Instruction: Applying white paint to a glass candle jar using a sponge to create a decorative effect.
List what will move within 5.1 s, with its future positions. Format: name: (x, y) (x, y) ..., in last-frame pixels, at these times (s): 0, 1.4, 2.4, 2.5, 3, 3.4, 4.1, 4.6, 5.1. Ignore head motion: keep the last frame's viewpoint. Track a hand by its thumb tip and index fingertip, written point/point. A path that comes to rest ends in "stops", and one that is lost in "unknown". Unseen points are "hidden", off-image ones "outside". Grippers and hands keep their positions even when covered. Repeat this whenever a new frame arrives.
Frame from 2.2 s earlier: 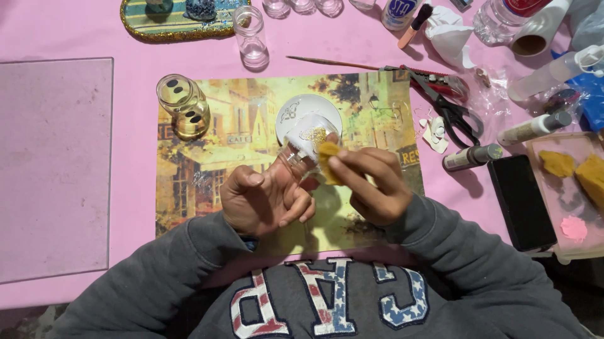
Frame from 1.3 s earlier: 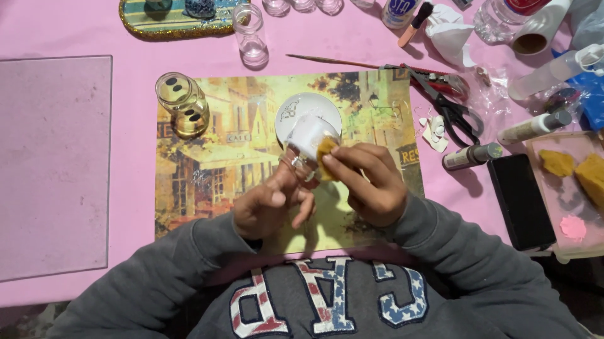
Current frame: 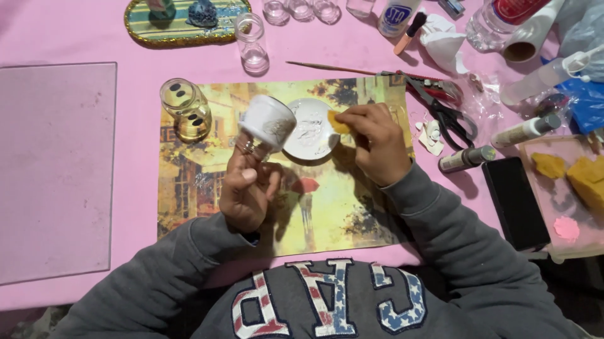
white-painted glass jar: (265, 126) (299, 140) (301, 143) (302, 143) (306, 139) (299, 140) (301, 136) stops
yellow sponge piece with white paint: (338, 121) (330, 144) (322, 144) (325, 144) (312, 160) (328, 139) (320, 156) (321, 143) (309, 155)
left hand: (251, 176)/(260, 118) (257, 184)/(300, 129) (287, 192)/(303, 136) (287, 190)/(305, 136) (275, 189)/(304, 132) (254, 177)/(306, 127) (243, 167)/(304, 127) stops
right hand: (353, 124)/(338, 118) (351, 146)/(331, 143) (343, 143)/(323, 140) (346, 146)/(328, 140) (335, 163)/(308, 161) (353, 139)/(329, 137) (344, 159)/(318, 159) (351, 144)/(325, 141) (326, 160)/(308, 157)

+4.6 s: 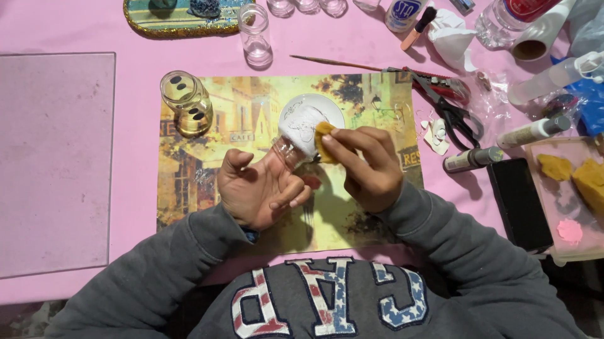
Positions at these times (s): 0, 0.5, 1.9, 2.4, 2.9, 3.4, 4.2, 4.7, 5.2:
white-painted glass jar: (302, 134) (303, 130) (302, 137) (298, 142) (303, 146) (309, 153) (312, 161) stops
yellow sponge piece with white paint: (325, 141) (312, 153) (340, 150) (333, 154) (336, 160) (350, 153) (351, 144) (354, 150) (346, 154)
left hand: (243, 160)/(306, 125) (243, 160)/(308, 120) (234, 146)/(302, 134) (238, 145)/(298, 139) (242, 169)/(301, 143) (259, 181)/(306, 146) (249, 171)/(305, 151) (247, 168)/(305, 158) (244, 160)/(305, 157)
right hand: (355, 143)/(329, 139) (329, 158)/(311, 154) (370, 154)/(344, 146) (359, 159)/(331, 151) (363, 164)/(333, 156) (375, 156)/(350, 146) (352, 144)/(345, 138) (367, 147)/(352, 143) (366, 149)/(341, 151)

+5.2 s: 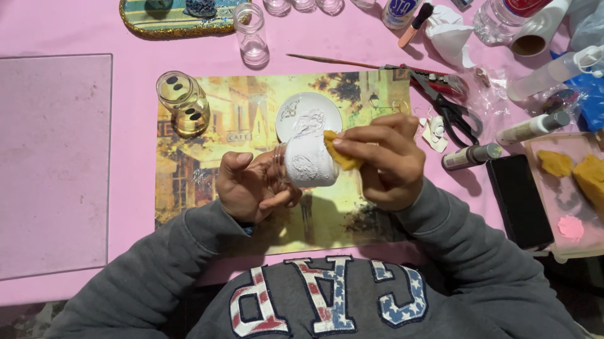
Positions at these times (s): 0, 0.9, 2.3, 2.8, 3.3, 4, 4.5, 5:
white-painted glass jar: (308, 161) (300, 151) (299, 156) (294, 153) (299, 160) (306, 161) (306, 160) (305, 154)
yellow sponge piece with white paint: (341, 151) (354, 140) (328, 170) (336, 161) (328, 161) (342, 154) (325, 154) (327, 151)
left hand: (240, 159)/(301, 155) (232, 144)/(288, 142) (234, 145)/(291, 150) (230, 145)/(280, 155) (234, 150)/(296, 160) (252, 156)/(301, 154) (263, 155)/(296, 151) (262, 149)/(302, 140)
right hand: (360, 146)/(335, 148) (353, 144)/(353, 132) (349, 168)/(324, 167) (357, 162)/(335, 158) (349, 164)/(327, 158) (366, 151)/(341, 151) (343, 151)/(326, 151) (353, 150)/(326, 146)

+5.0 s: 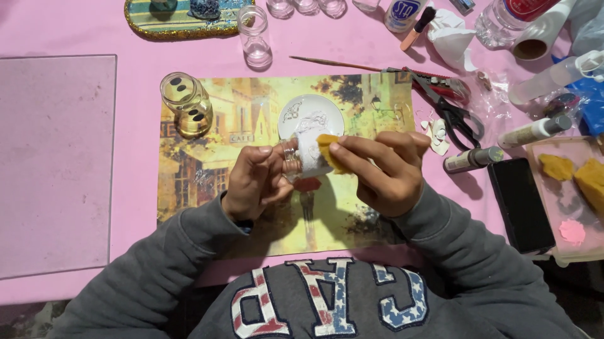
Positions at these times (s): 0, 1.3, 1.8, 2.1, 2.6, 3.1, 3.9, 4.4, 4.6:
white-painted glass jar: (308, 155) (305, 138) (304, 138) (306, 138) (306, 136) (306, 136) (298, 132) (306, 147) (309, 155)
yellow sponge piece with white paint: (331, 153) (318, 158) (322, 168) (323, 154) (322, 160) (318, 158) (351, 156) (340, 148) (344, 143)
left hand: (265, 150)/(305, 140) (238, 147)/(306, 130) (236, 148)/(306, 130) (248, 162)/(306, 129) (252, 167)/(305, 129) (247, 161)/(306, 125) (233, 150)/(295, 128) (274, 204)/(314, 153) (275, 211)/(321, 165)
right hand: (357, 151)/(330, 147) (341, 157)/(316, 160) (344, 169)/(320, 172) (352, 157)/(319, 154) (352, 166)/(324, 163) (346, 160)/(315, 159) (375, 163)/(356, 152) (345, 156)/(331, 144) (344, 156)/(330, 143)

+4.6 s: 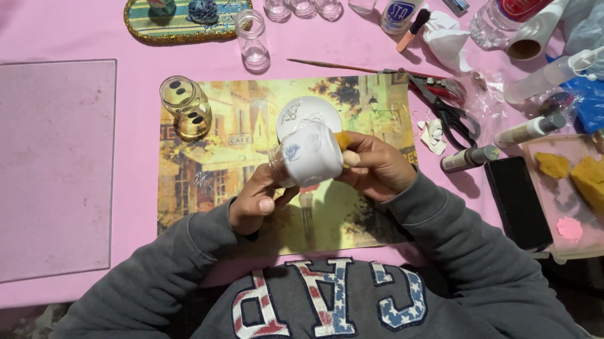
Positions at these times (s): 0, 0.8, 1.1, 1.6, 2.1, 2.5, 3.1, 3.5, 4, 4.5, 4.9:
white-painted glass jar: (308, 155) (321, 186) (318, 172) (291, 120) (285, 111) (275, 115) (281, 130) (292, 146) (306, 163) (315, 160) (309, 159)
yellow sponge piece with white paint: (343, 143) (347, 172) (371, 134) (352, 111) (332, 111) (319, 119) (355, 98) (354, 115) (349, 126) (356, 147) (334, 162)
left hand: (275, 211)/(320, 165) (290, 239)/(327, 178) (289, 204)/(335, 164) (289, 159)/(300, 134) (216, 127)/(295, 117) (237, 150)/(294, 129) (220, 124)/(295, 123) (271, 130)/(299, 142) (286, 153)/(298, 163) (297, 173)/(307, 171) (292, 176)/(302, 175)
right hand: (343, 156)/(329, 143) (357, 159)/(341, 168) (374, 136)/(362, 124) (358, 118)/(351, 102) (345, 114)/(333, 108) (337, 126)/(319, 115) (351, 104)/(350, 84) (350, 121)/(349, 106) (350, 128)/(348, 114) (378, 138)/(352, 143) (354, 157)/(334, 162)

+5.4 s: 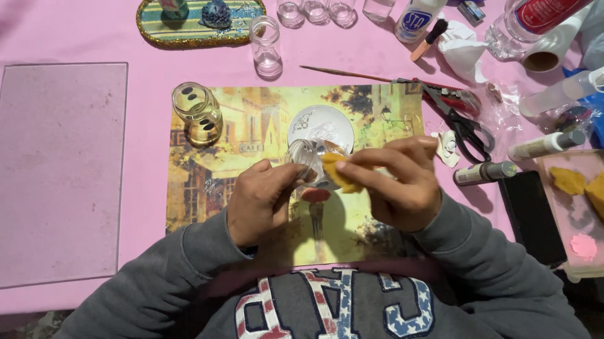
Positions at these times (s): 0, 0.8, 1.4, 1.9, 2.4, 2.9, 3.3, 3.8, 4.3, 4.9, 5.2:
white-painted glass jar: (314, 164) (319, 170) (330, 187) (333, 190) (319, 179) (313, 175) (312, 174) (311, 173) (318, 173) (315, 169) (319, 168)
yellow sponge piece with white paint: (340, 171) (350, 165) (359, 167) (365, 156) (346, 179) (341, 180) (338, 184) (340, 177) (349, 166) (340, 178) (364, 161)
left hand: (301, 178)/(308, 179) (302, 181)/(310, 184) (306, 191)/(319, 196) (306, 193)/(320, 198) (306, 189)/(311, 193) (298, 187)/(308, 191) (290, 191)/(305, 194) (301, 186)/(307, 184) (291, 185)/(307, 179) (295, 181)/(304, 175) (292, 176)/(301, 175)
right hand: (361, 170)/(340, 167) (374, 158)/(351, 160) (361, 160)/(350, 163) (368, 156)/(356, 149) (357, 177)/(345, 168) (363, 183)/(342, 172) (354, 188)/(339, 175) (359, 179)/(338, 167) (384, 168)/(348, 156) (354, 176)/(340, 169) (393, 169)/(368, 151)

